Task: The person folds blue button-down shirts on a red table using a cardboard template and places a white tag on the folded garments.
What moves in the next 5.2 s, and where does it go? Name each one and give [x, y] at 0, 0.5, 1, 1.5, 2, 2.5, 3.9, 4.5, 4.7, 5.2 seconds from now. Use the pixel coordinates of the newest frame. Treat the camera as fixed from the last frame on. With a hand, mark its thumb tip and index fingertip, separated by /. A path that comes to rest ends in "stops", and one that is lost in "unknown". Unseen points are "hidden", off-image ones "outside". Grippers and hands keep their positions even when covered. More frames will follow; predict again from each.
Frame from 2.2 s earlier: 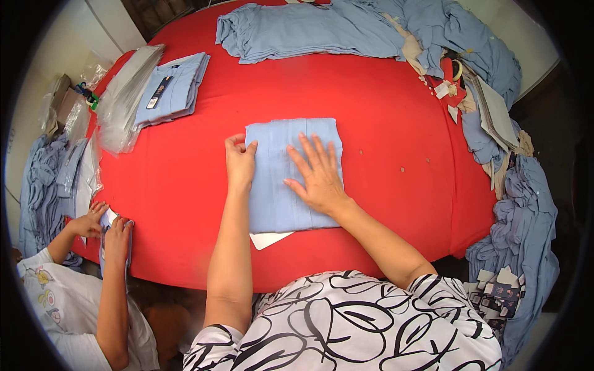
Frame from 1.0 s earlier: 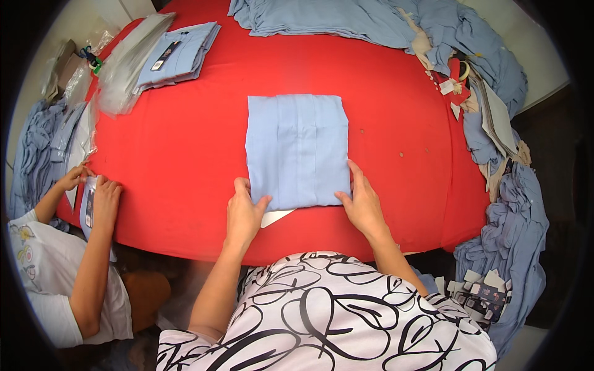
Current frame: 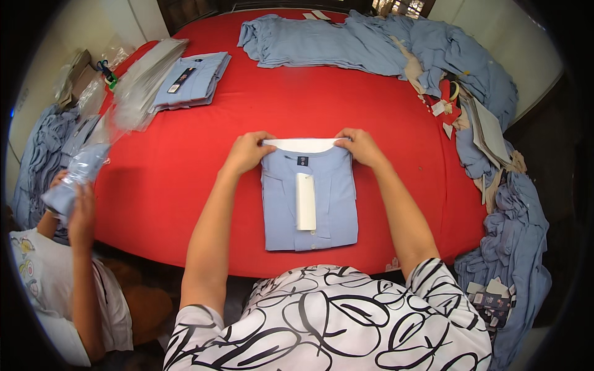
folded blue shirt with hang tag: [309, 197] [308, 197] [308, 195] [305, 195] [308, 195] [308, 195] [200, 73] [188, 74] stops
blue button-down shirt: hidden hidden hidden hidden hidden hidden [312, 42] [343, 188] [343, 200] [336, 219]
right hand: [338, 141]/[338, 141] [340, 141]/[338, 140] [341, 147]/[344, 142] [306, 196]/[307, 168] [337, 180]/[341, 166] [343, 174]/[342, 154] [320, 55]/[324, 56] [361, 195]/[357, 200] [357, 140]/[363, 142] [338, 223]/[340, 221]

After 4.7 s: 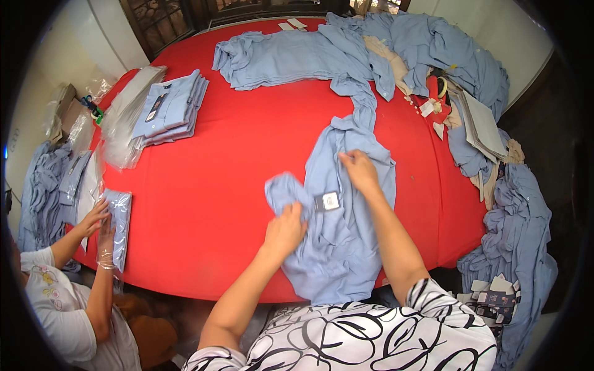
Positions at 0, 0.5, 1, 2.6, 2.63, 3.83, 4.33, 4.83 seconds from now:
blue button-down shirt: [336, 215] [331, 235] [309, 257] [315, 188] [312, 191] [317, 204] [310, 197] [310, 197]
left hand: [306, 225]/[300, 209] [306, 161]/[295, 162] [228, 221]/[227, 218] [235, 95]/[224, 95] [229, 103]/[217, 108] [220, 283]/[210, 284] [204, 269]/[190, 255] [210, 196]/[201, 182]
right hand: [342, 157]/[349, 157] [328, 245]/[332, 241] [371, 272]/[369, 273] [403, 101]/[407, 98] [404, 105]/[408, 99] [429, 262]/[438, 262] [454, 251]/[460, 247] [416, 148]/[421, 139]

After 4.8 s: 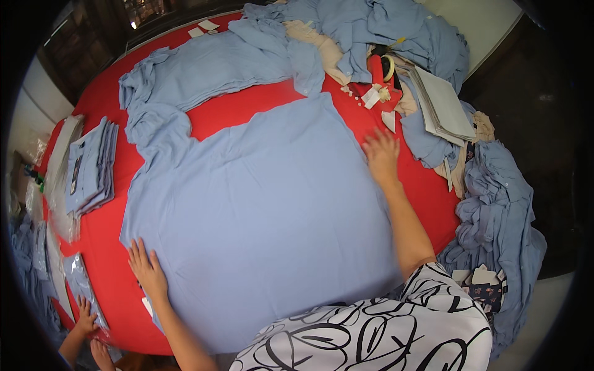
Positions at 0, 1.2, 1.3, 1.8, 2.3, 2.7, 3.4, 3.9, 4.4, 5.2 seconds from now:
blue button-down shirt: [265, 218] [265, 218] [265, 218] [265, 218] [265, 218] [265, 218] [265, 218] [265, 218] [271, 212] [250, 245]
cardboard template: [445, 104] [277, 136] [181, 192] [198, 310] [172, 275] [170, 277] [168, 271] [170, 269] [139, 280] [139, 280]
left hand: [150, 253]/[139, 239] [169, 272]/[149, 257] [198, 285]/[181, 261] [171, 306]/[165, 289] [190, 301]/[167, 293] [185, 306]/[165, 300] [181, 272]/[158, 265] [182, 272]/[157, 266] [184, 276]/[158, 266] [171, 283]/[146, 274]
right hand: [367, 147]/[371, 135] [360, 142]/[343, 106] [290, 193]/[280, 161] [230, 286]/[210, 262] [164, 231]/[160, 218] [164, 230]/[155, 220] [159, 232]/[150, 223] [157, 232]/[151, 224] [156, 159]/[156, 143] [165, 272]/[150, 253]

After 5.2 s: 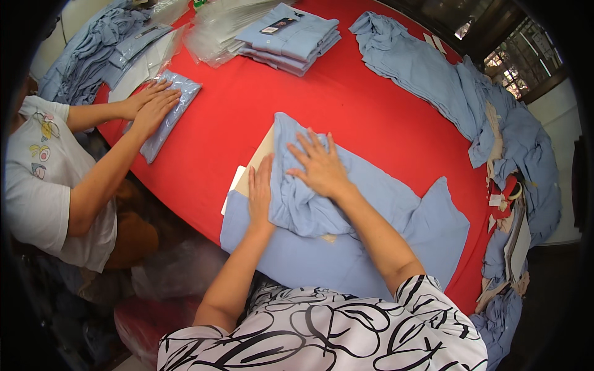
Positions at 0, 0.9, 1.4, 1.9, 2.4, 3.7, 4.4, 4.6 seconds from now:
blue button-down shirt: [348, 213] [374, 242] [364, 236] [362, 234] [369, 238] [360, 238] [344, 237] [343, 245]
left hand: [292, 184]/[274, 156] [275, 181]/[285, 171] [277, 197]/[285, 173] [277, 197]/[282, 172] [277, 197]/[282, 172] [279, 199]/[287, 173] [270, 204]/[280, 181] [271, 204]/[281, 184]
right hand: [290, 170]/[291, 144] [457, 287]/[460, 282] [465, 228]/[467, 229] [474, 233]/[477, 229] [473, 230]/[476, 227] [441, 324]/[441, 330] [298, 312]/[294, 300] [323, 344]/[318, 334]

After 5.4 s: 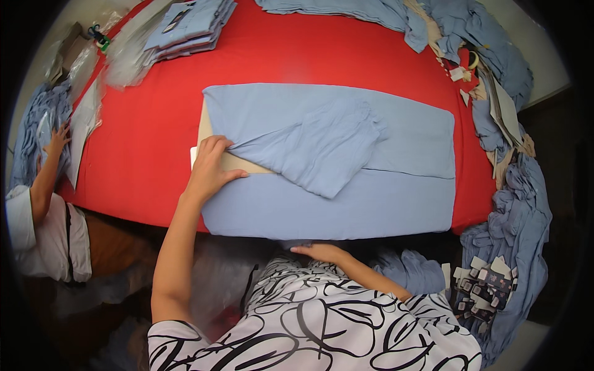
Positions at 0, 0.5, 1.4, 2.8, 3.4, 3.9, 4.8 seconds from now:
blue button-down shirt: [325, 162] [318, 135] [344, 135] [301, 121] [334, 128] [337, 128] [326, 121]
left hand: [243, 173]/[232, 145] [216, 136]/[212, 141] [213, 128]/[206, 127] [221, 120]/[215, 113] [210, 122]/[213, 116] [210, 120]/[214, 117] [340, 137]/[342, 119]
right hand: [291, 251]/[294, 249] [348, 158]/[338, 141] [443, 105]/[446, 109] [270, 28]/[262, 18] [392, 167]/[390, 163] [394, 159]/[380, 149] [397, 126]/[404, 106]

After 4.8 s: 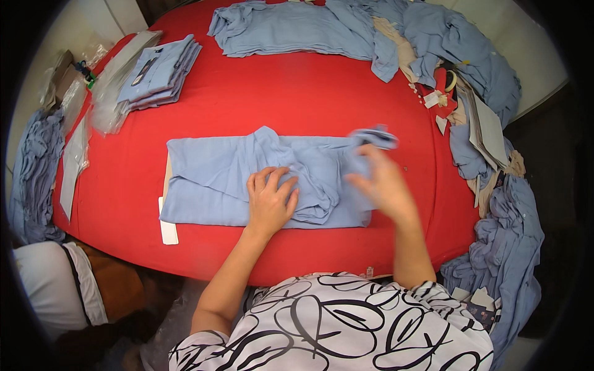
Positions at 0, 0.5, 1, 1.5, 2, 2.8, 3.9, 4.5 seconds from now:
blue button-down shirt: [278, 176] [268, 181] [268, 183] [269, 183] [276, 181] [205, 179] [277, 188] [280, 186]
left hand: [293, 191]/[294, 173] [294, 189]/[303, 177] [293, 171]/[290, 165] [293, 159]/[293, 146] [292, 152]/[290, 146] [162, 178]/[154, 173] [292, 213]/[298, 202] [297, 211]/[294, 180]
right hand: [350, 179]/[360, 155] [363, 177]/[370, 173] [357, 176]/[366, 180] [355, 180]/[367, 181] [358, 178]/[365, 178] [329, 191]/[319, 187] [322, 153]/[317, 147] [302, 131]/[307, 135]

